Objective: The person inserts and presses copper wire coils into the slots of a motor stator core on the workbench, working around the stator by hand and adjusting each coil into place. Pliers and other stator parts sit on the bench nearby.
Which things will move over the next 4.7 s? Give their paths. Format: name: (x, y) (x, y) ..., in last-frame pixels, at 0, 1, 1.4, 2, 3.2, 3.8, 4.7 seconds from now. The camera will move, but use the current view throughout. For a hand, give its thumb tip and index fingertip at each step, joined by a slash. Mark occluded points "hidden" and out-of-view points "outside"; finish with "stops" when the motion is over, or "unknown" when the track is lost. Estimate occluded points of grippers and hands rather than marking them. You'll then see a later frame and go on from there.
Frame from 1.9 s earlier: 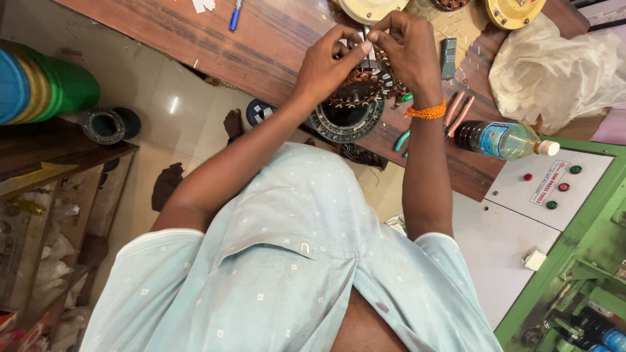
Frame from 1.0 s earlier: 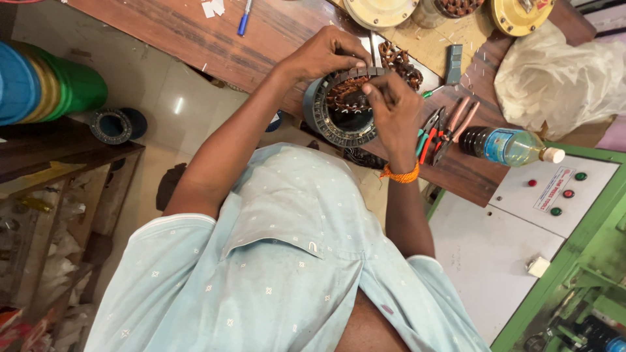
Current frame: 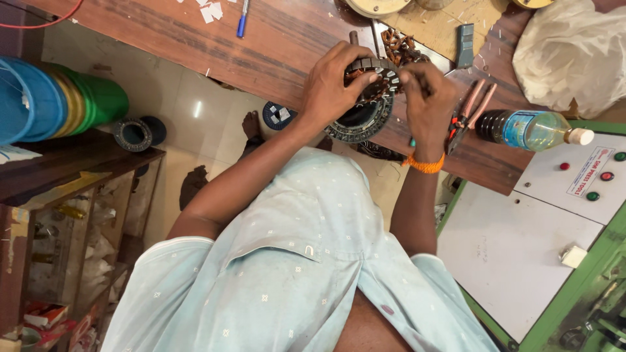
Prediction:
left hand: (374, 76)/(368, 56) (363, 54)/(370, 49) (372, 67)/(373, 49) (377, 73)/(369, 56) (358, 59)/(369, 52) (381, 85)/(372, 64) (373, 59)/(365, 38)
right hand: (402, 70)/(403, 71) (373, 49)/(384, 47) (373, 96)/(381, 100) (400, 50)/(403, 48) (384, 76)/(393, 78) (372, 107)/(377, 109) (381, 37)/(383, 35)

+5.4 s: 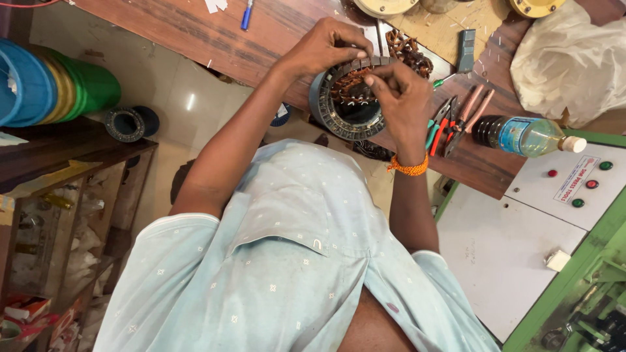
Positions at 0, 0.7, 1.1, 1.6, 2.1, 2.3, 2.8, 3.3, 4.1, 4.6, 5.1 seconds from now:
stator core with copper coils: (357, 81) (371, 80) (368, 79) (351, 76) (356, 76) (361, 77) (369, 74) (363, 78) (364, 78) (370, 72) (370, 72)
left hand: (363, 57)/(369, 52) (377, 73)/(369, 53) (370, 69)/(364, 50) (364, 46)/(368, 46) (357, 51)/(363, 50) (365, 63)/(363, 54) (373, 66)/(362, 47) (370, 51)/(363, 52) (357, 78)/(363, 48) (375, 69)/(372, 48) (371, 66)/(369, 47)
right hand: (370, 79)/(377, 78) (397, 81)/(402, 78) (378, 44)/(380, 42) (369, 25)/(377, 22) (365, 82)/(371, 86) (377, 89)/(380, 92) (399, 44)/(403, 44) (391, 38)/(394, 35) (402, 75)/(403, 78) (371, 106)/(375, 107) (395, 37)/(400, 42)

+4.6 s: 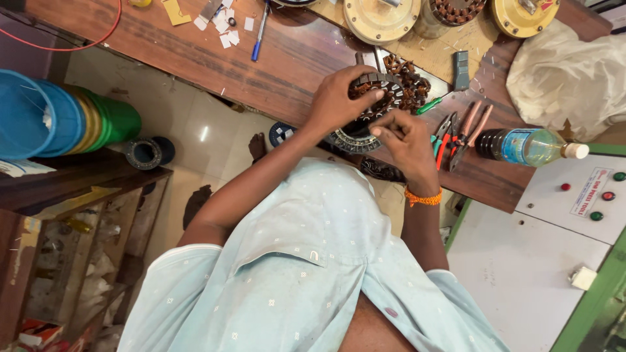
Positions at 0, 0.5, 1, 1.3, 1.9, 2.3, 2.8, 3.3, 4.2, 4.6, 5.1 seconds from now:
stator core with copper coils: (372, 96) (371, 96) (360, 99) (359, 101) (365, 100) (364, 100) (371, 102) (375, 98) (363, 97) (363, 100) (372, 98)
left hand: (376, 93)/(372, 74) (372, 90)/(369, 73) (367, 70)/(368, 63) (367, 74)/(371, 67) (372, 75)/(377, 70) (366, 75)/(371, 71) (374, 88)/(377, 82) (380, 92)/(374, 72) (372, 70)/(380, 65) (366, 76)/(373, 72) (379, 93)/(368, 74)
right hand: (374, 127)/(378, 127) (393, 62)/(398, 67) (370, 55)/(374, 53) (374, 57)/(381, 57) (390, 68)/(394, 73) (387, 87)/(393, 86) (382, 116)/(387, 120) (410, 84)/(412, 88) (376, 59)/(384, 60) (373, 93)/(381, 96) (392, 103)/(394, 104)

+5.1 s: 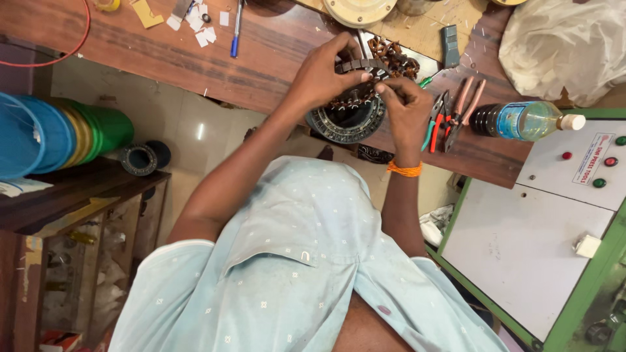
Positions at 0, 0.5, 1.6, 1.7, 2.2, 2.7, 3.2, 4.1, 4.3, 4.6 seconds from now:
stator core with copper coils: (358, 84) (361, 80) (355, 84) (355, 84) (362, 80) (359, 77) (335, 83) (309, 85) (319, 88) (340, 85)
left hand: (364, 78)/(352, 59) (365, 69)/(356, 53) (354, 59)/(360, 55) (358, 64)/(357, 58) (368, 71)/(359, 51) (365, 67)/(351, 51) (338, 76)/(326, 62) (311, 52)/(316, 48) (313, 56)/(317, 56) (331, 60)/(336, 59)
right hand: (378, 87)/(381, 88) (374, 44)/(380, 41) (364, 89)/(370, 94) (368, 92)/(373, 97) (392, 62)/(393, 60) (374, 41)/(379, 42) (338, 48)/(344, 44) (318, 40)/(325, 40) (333, 62)/(341, 61) (344, 86)/(349, 84)

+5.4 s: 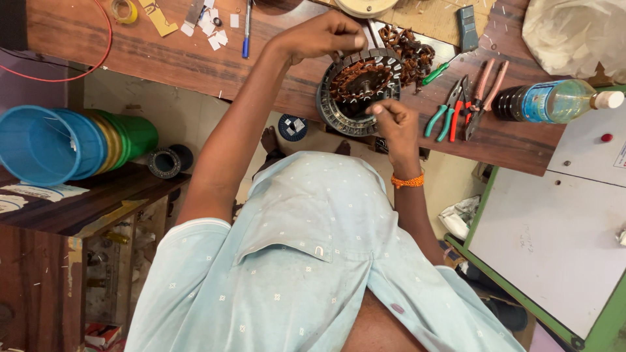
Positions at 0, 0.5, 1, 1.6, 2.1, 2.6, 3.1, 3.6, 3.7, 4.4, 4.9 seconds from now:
stator core with copper coils: (364, 76) (370, 73) (368, 71) (369, 70) (365, 74) (373, 75) (380, 68) (383, 62) (382, 61) (371, 61) (381, 65)
left hand: (363, 48)/(360, 53) (372, 66)/(363, 46) (373, 61)/(356, 49) (374, 61)/(356, 50) (370, 34)/(366, 21) (369, 50)/(375, 43) (389, 54)/(383, 33) (384, 52)/(376, 36) (384, 52)/(376, 36) (377, 22)/(383, 19) (383, 35)/(387, 29)
right hand: (377, 106)/(372, 111) (425, 69)/(425, 69) (385, 3)/(388, 7) (371, 2)/(377, 4) (366, 9)/(372, 7) (386, 54)/(395, 53) (402, 72)/(405, 75) (412, 17)/(417, 18) (399, 11)/(404, 9) (372, 7)/(380, 6) (380, 5)/(392, 3)

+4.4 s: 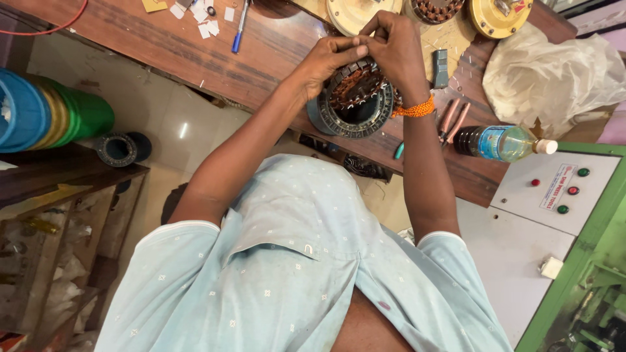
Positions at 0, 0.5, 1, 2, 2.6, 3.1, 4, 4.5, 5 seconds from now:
stator core with copper coils: (354, 84) (362, 90) (365, 90) (348, 98) (349, 103) (347, 102) (357, 103) (366, 100) (351, 99)
left hand: (365, 51)/(370, 50) (368, 63)/(372, 59) (360, 68)/(366, 60) (355, 93)/(362, 69) (364, 86)/(357, 68) (359, 77)/(364, 74) (369, 99)/(362, 79) (372, 95)/(365, 73) (374, 72)/(381, 67)
right hand: (361, 37)/(368, 38) (370, 36)/(380, 37) (372, 85)/(376, 89) (378, 97)/(379, 97) (368, 70)/(371, 71) (372, 62)/(379, 65) (373, 115)/(376, 118) (387, 74)/(387, 75) (377, 53)/(381, 54)

